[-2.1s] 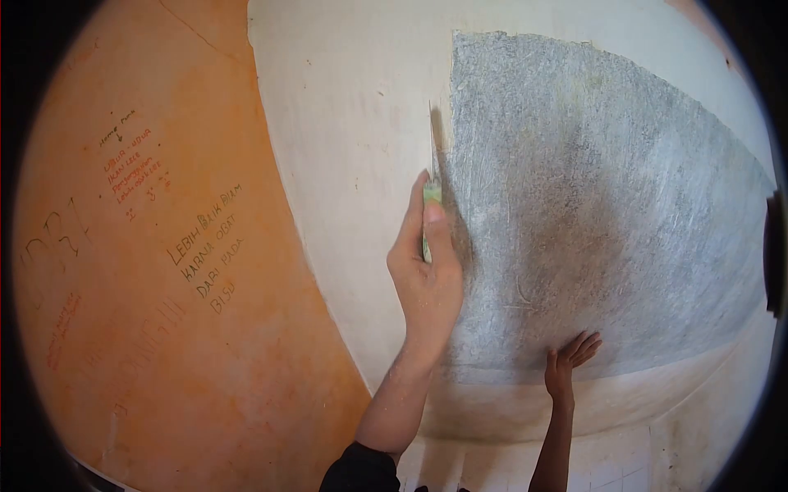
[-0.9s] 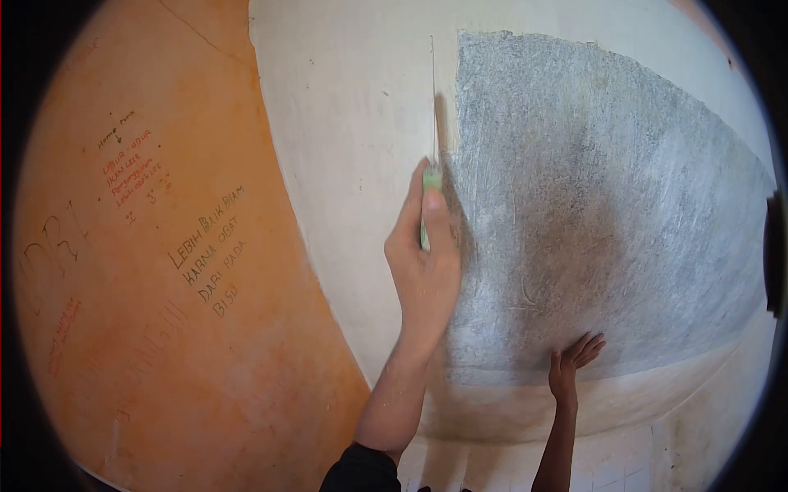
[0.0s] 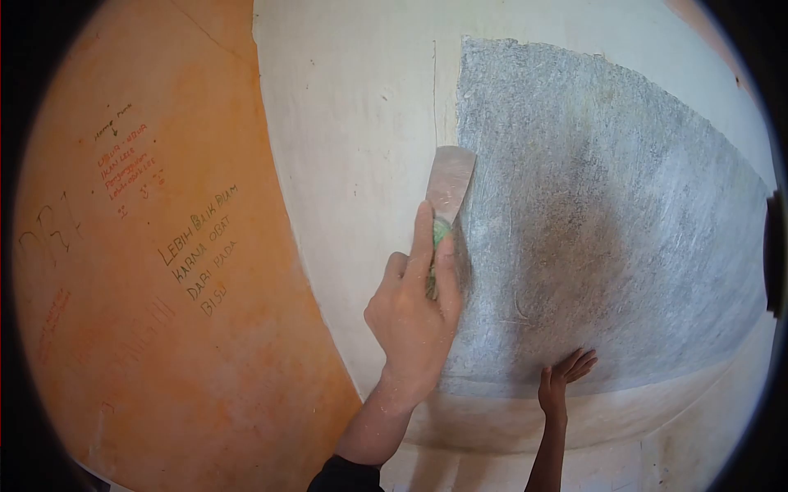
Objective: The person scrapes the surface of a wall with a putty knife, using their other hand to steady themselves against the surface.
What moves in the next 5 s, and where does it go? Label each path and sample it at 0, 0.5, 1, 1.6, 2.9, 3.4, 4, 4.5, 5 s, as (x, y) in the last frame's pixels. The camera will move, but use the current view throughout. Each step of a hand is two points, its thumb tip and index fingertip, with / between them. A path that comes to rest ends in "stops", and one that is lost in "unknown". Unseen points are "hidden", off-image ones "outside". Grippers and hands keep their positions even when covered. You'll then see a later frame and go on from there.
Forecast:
putty knife with green handle: (443, 220) (443, 235) (444, 177) (441, 233) (441, 200) (439, 147) (443, 151) (446, 118) (446, 125)
left hand: (445, 254)/(421, 216) (439, 252)/(426, 219) (443, 209)/(424, 179) (441, 249)/(423, 222) (445, 205)/(423, 183) (450, 168)/(424, 153) (449, 170)/(425, 152) (457, 142)/(427, 125) (456, 143)/(424, 130)

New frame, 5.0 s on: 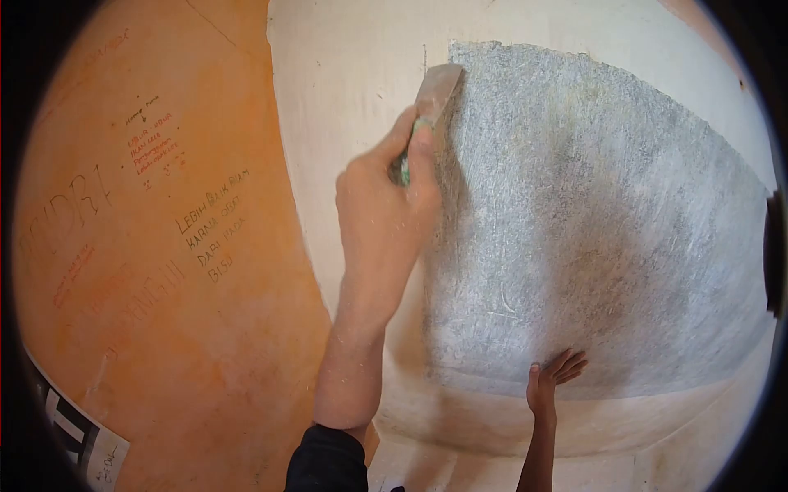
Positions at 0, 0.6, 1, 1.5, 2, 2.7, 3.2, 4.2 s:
putty knife with green handle: (425, 121) (427, 222) (425, 238) (439, 137) (434, 216) (426, 211) (416, 234) (410, 236)
left hand: (430, 136)/(408, 125) (428, 242)/(418, 216) (424, 242)/(415, 217) (438, 169)/(425, 143) (437, 220)/(425, 195) (425, 236)/(415, 212) (421, 236)/(412, 210) (414, 246)/(412, 220)

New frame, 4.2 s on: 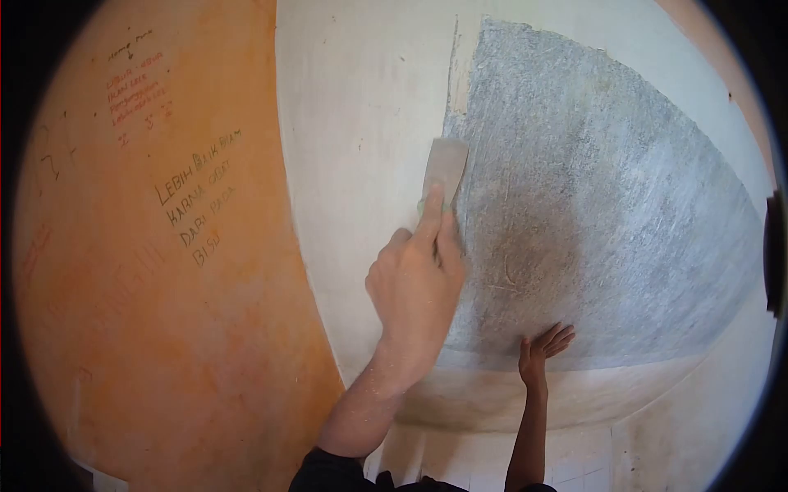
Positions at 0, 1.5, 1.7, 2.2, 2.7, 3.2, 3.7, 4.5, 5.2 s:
putty knife with green handle: (438, 203) (449, 251) (447, 265) (452, 237) (441, 267) (445, 263) (467, 191) (459, 180) (469, 167)
left hand: (445, 213)/(440, 187) (447, 277)/(436, 251) (448, 270)/(436, 244) (453, 248)/(439, 223) (440, 294)/(427, 268) (365, 283)/(364, 267) (378, 306)/(383, 300) (344, 289)/(348, 298) (348, 293)/(351, 299)

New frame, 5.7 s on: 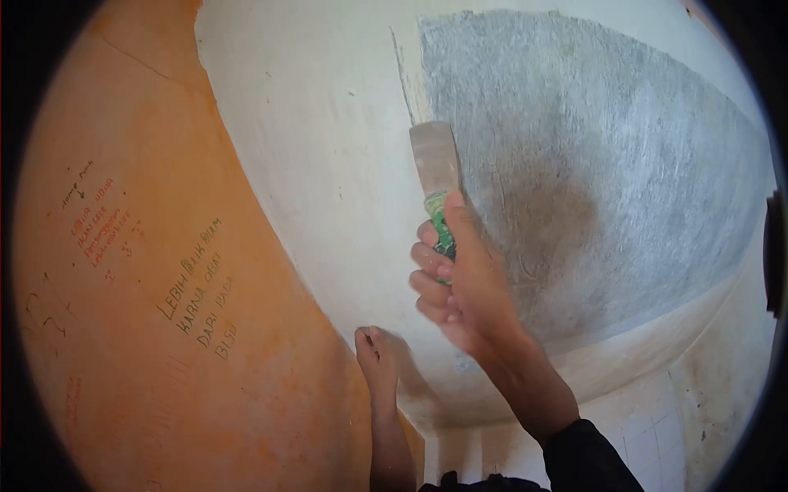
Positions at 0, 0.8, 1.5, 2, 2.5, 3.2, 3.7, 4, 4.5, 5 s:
putty knife with green handle: (440, 197) (443, 190) (457, 213) (443, 182) (441, 185) (453, 205) (438, 167) (445, 201) (443, 208) (447, 210)
left hand: (375, 331)/(379, 336) (380, 334)/(382, 338) (385, 327)/(366, 321) (383, 308)/(352, 291) stops
right hand: (455, 199)/(434, 251) (463, 194)/(439, 248) (467, 200)/(445, 253) (459, 184)/(436, 239) (460, 186)/(438, 241) (463, 189)/(437, 239) (456, 163)/(426, 214) (468, 195)/(439, 235) (462, 194)/(434, 236) (464, 184)/(438, 229)

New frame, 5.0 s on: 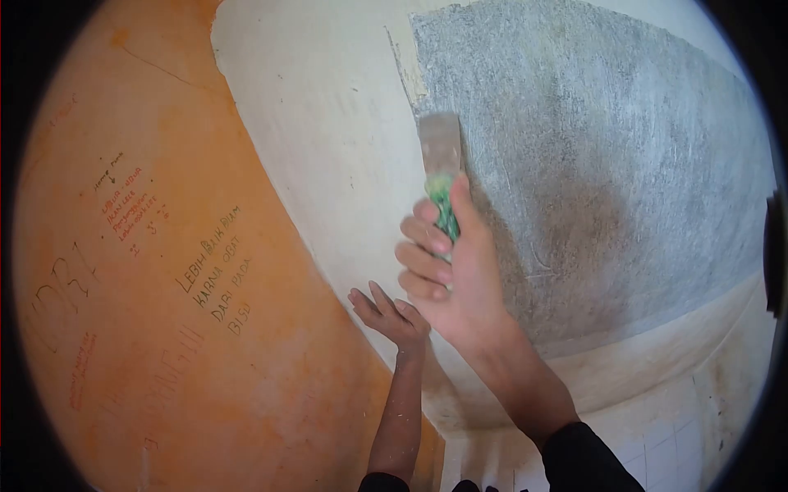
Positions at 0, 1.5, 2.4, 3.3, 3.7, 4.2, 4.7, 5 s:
putty knife with green handle: (441, 188) (424, 140) (452, 179) (443, 157) (433, 152) (429, 151) (436, 167) (437, 148)
right hand: (459, 164)/(431, 205) (448, 136)/(423, 176) (468, 162)/(449, 206) (454, 145)/(438, 190) (457, 143)/(432, 189) (449, 144)/(428, 188) (450, 145)/(422, 185) (457, 132)/(429, 173)

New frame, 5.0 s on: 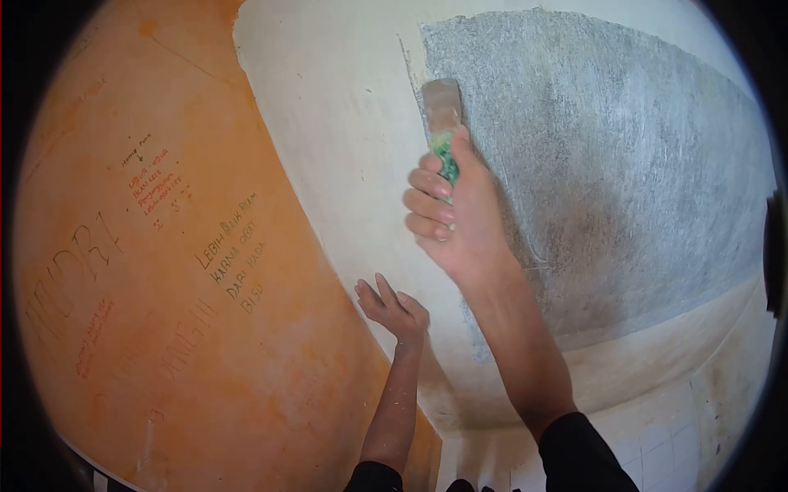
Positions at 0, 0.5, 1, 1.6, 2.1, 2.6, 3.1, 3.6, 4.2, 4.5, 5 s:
putty knife with green handle: (443, 143) (441, 131) (444, 157) (435, 134) (440, 154) (433, 136) (431, 138) (436, 147) (441, 130) (436, 132) (431, 113)
right hand: (461, 130)/(436, 164) (461, 119)/(435, 159) (455, 128)/(428, 167) (453, 127)/(427, 169) (453, 137)/(429, 175) (450, 128)/(423, 162) (452, 124)/(423, 165) (449, 129)/(424, 163) (456, 116)/(437, 155) (450, 124)/(426, 163) (444, 99)/(424, 135)

